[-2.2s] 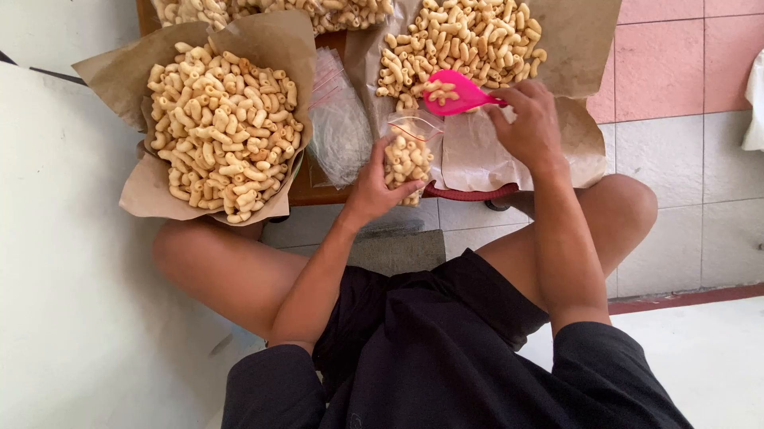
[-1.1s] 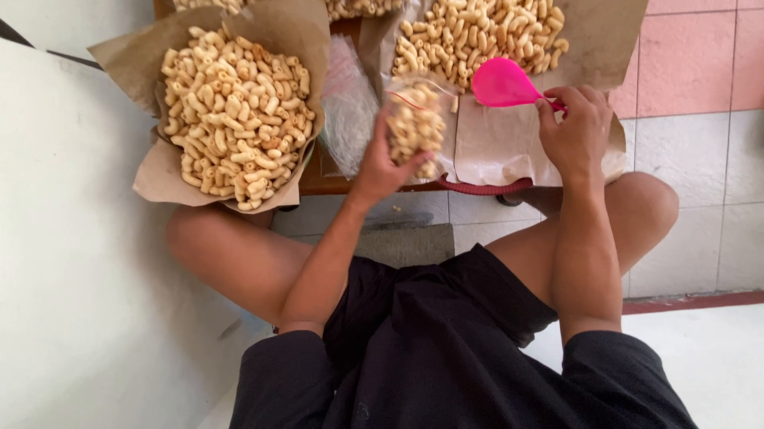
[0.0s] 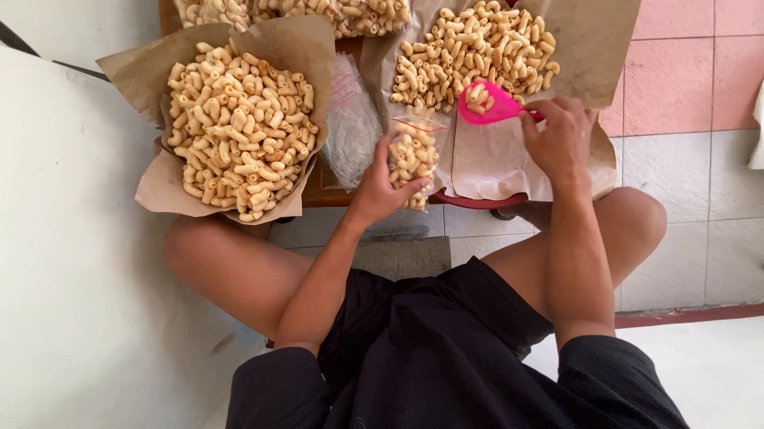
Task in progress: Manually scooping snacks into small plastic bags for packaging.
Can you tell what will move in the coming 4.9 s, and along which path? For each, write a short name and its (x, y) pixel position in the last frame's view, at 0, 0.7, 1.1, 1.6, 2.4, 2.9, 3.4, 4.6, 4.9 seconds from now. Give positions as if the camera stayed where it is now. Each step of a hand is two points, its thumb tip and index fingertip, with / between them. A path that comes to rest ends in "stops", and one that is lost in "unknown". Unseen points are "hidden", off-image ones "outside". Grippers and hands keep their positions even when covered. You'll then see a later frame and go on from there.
pink plastic scoop: (493, 105) (478, 107) (477, 124) (537, 117) (503, 88) (464, 115) (509, 96) (480, 132) (481, 132)
small clear zip bag of snacks: (413, 157) (434, 146) (434, 149) (412, 138) (425, 149) (427, 152) (429, 152) (429, 169) (429, 173)
left hand: (430, 185)/(398, 131) (447, 172)/(414, 115) (449, 177)/(421, 119) (428, 169)/(399, 124) (432, 172)/(410, 118) (438, 175)/(407, 117) (440, 181)/(407, 121) (436, 185)/(406, 140) (435, 185)/(402, 143)
right hand: (523, 114)/(526, 111) (510, 120)/(516, 113) (517, 123)/(521, 126) (570, 124)/(565, 115) (532, 101)/(536, 95) (492, 124)/(503, 115) (546, 111)/(543, 104) (506, 136)/(511, 122) (505, 125)/(508, 123)

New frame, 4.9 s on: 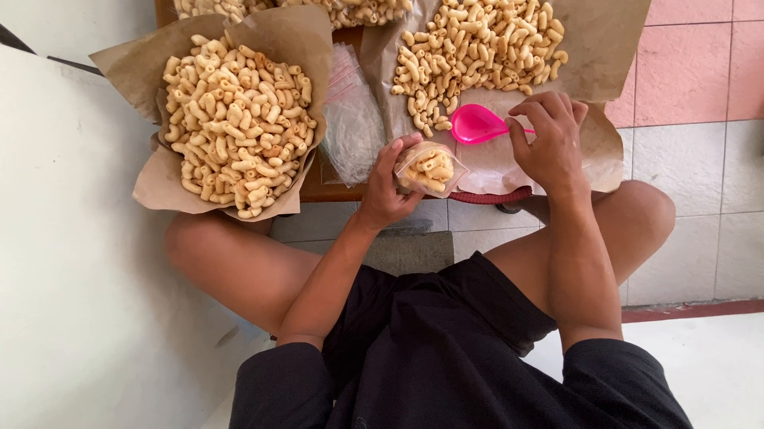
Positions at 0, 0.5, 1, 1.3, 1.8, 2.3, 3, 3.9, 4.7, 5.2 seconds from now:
pink plastic scoop: (483, 125) (483, 125) (483, 124) (484, 125) (484, 125) (477, 109) (488, 92) (514, 79) (440, 120) (511, 101)
small clear zip bag of snacks: (429, 169) (421, 176) (420, 177) (421, 176) (377, 148) (369, 142) (374, 141) (374, 131) stops
left hand: (436, 181)/(401, 139) (431, 188)/(391, 147) (428, 193)/(393, 154) (435, 190)/(398, 153) (396, 162)/(355, 129) (397, 153)/(343, 124) (403, 157)/(349, 123) (400, 154)/(359, 125) (403, 152)/(353, 120) (399, 153)/(358, 124)
right hand: (508, 118)/(512, 116) (511, 117)/(513, 120) (512, 114)/(513, 115) (461, 216)/(467, 195) (536, 139)/(544, 117) (505, 122)/(499, 118) (514, 118)/(504, 119) (529, 111)/(539, 102) (458, 151)/(465, 146) outside/(754, 148)

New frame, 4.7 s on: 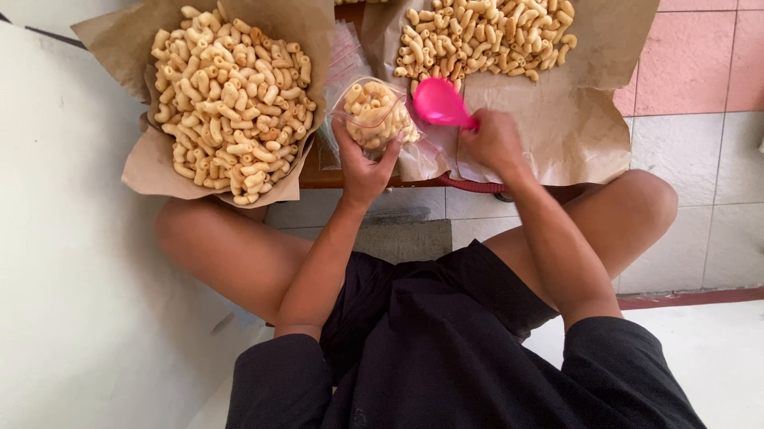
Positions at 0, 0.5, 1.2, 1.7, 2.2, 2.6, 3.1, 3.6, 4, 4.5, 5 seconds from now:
pink plastic scoop: (444, 105) (521, 85) (689, 43) (549, 84) (586, 102) (538, 94) (514, 142) (455, 119) (502, 76) (484, 117) (513, 107)
small clear zip bag of snacks: (376, 114) (379, 115) (386, 118) (381, 116) (385, 118) (385, 117) (380, 118) (390, 117) (434, 146) (439, 144) (395, 123)
left hand: (407, 138)/(356, 102) (404, 139)/(362, 108) (410, 140)/(367, 107) (408, 140)/(363, 106) (409, 144)/(372, 115) (409, 143)/(372, 112) (408, 144)/(362, 105) (412, 148)/(371, 106) (438, 181)/(420, 120) (449, 175)/(426, 119) (420, 155)/(372, 106)
right hand: (462, 138)/(468, 132) outside/(758, 140) (686, 90)/(696, 61) (574, 110)/(570, 99) (617, 133)/(604, 133) (569, 109)/(563, 92) (546, 148)/(544, 147) (485, 129)/(481, 129) (534, 100)/(529, 90) (514, 127)/(513, 108) (541, 121)/(541, 116)

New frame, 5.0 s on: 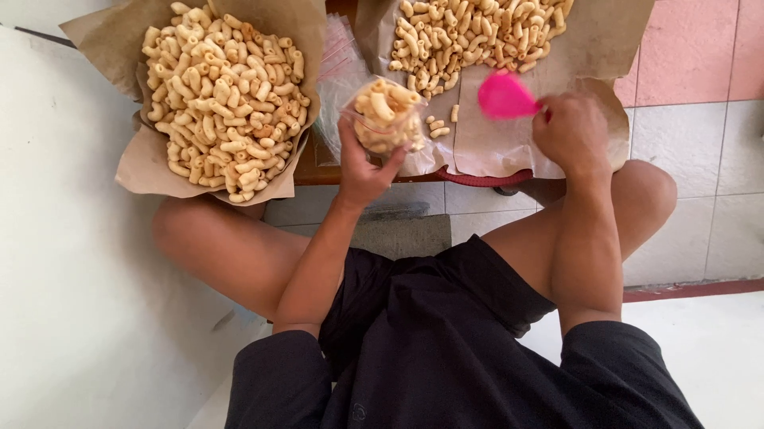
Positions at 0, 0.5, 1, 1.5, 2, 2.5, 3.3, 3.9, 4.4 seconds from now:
pink plastic scoop: (510, 99) (457, 116) (458, 113) (479, 93) (515, 48) (513, 85) stops
small clear zip bag of snacks: (388, 117) (381, 113) (405, 120) (440, 140) (430, 122) (441, 130) (453, 129) (458, 128) (463, 120)
left hand: (415, 148)/(364, 100) (407, 143)/(358, 97) (422, 156)/(386, 101) (448, 172)/(424, 112) (441, 155)/(408, 98) (449, 169)/(421, 104) (420, 134)/(414, 114) (415, 134)/(413, 117) (411, 133)/(409, 116)
right hand: (539, 112)/(539, 107) (489, 122)/(485, 129) (489, 119)/(481, 114) (513, 107)/(511, 93) (553, 73)/(551, 60) (446, 153)/(452, 95) (459, 112)/(457, 101) (460, 117)/(458, 105) (458, 111)/(458, 100)

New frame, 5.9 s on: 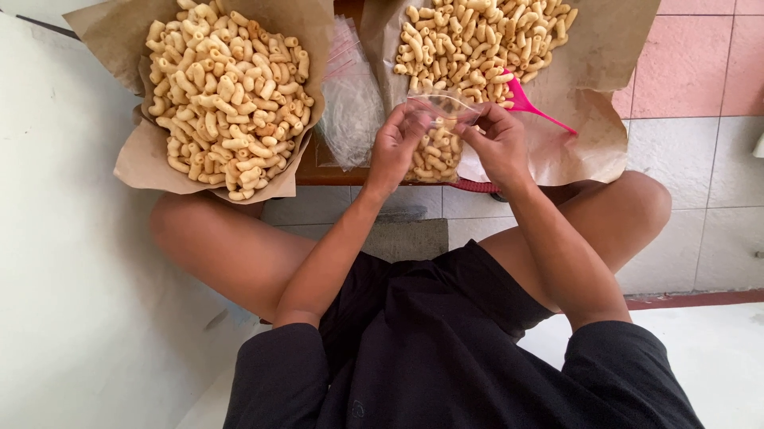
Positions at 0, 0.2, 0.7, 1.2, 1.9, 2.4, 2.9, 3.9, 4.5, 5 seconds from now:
small clear zip bag of snacks: (436, 141) (436, 142) (437, 143) (439, 146) (445, 162) (444, 163) (445, 162) (416, 148) (414, 156) (422, 151)
left hand: (426, 122)/(429, 109) (430, 123)/(431, 114) (410, 106)/(414, 101) (411, 111)/(413, 111) (447, 137)/(448, 133) (447, 137)/(446, 136) (440, 133)/(439, 135) (389, 111)/(378, 104) (394, 120)/(369, 100) (375, 116)/(374, 102)
right hand: (454, 128)/(462, 116) (459, 122)/(466, 116) (482, 109)/(484, 105) (485, 109)/(485, 108) (447, 139)/(480, 99) (452, 140)/(467, 116) (455, 133)/(470, 120) (418, 151)/(432, 130) (426, 159)/(430, 139) (434, 151)/(435, 131)

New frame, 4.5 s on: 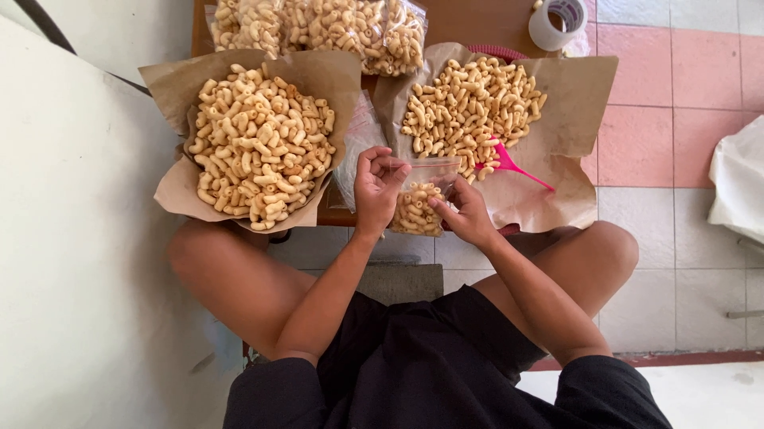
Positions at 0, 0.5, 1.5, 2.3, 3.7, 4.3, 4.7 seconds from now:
pink plastic scoop: (501, 161) (501, 161) (501, 161) hidden (493, 143) stops
small clear zip bag of snacks: (421, 198) (429, 194) (490, 126) (356, 45) hidden hidden hidden
left hand: (407, 166)/(386, 150) (391, 163)/(390, 152) (395, 174)/(409, 172) (388, 191)/(401, 183) (379, 156)/(376, 146) (369, 161)/(366, 168) (374, 171)/(367, 171)
right hand: (431, 202)/(434, 186) (439, 195)/(440, 179) (512, 130)/(496, 134) (354, 17)/(357, 15) (520, 157)/(520, 151) (502, 166)/(512, 147) (498, 166)/(505, 146)

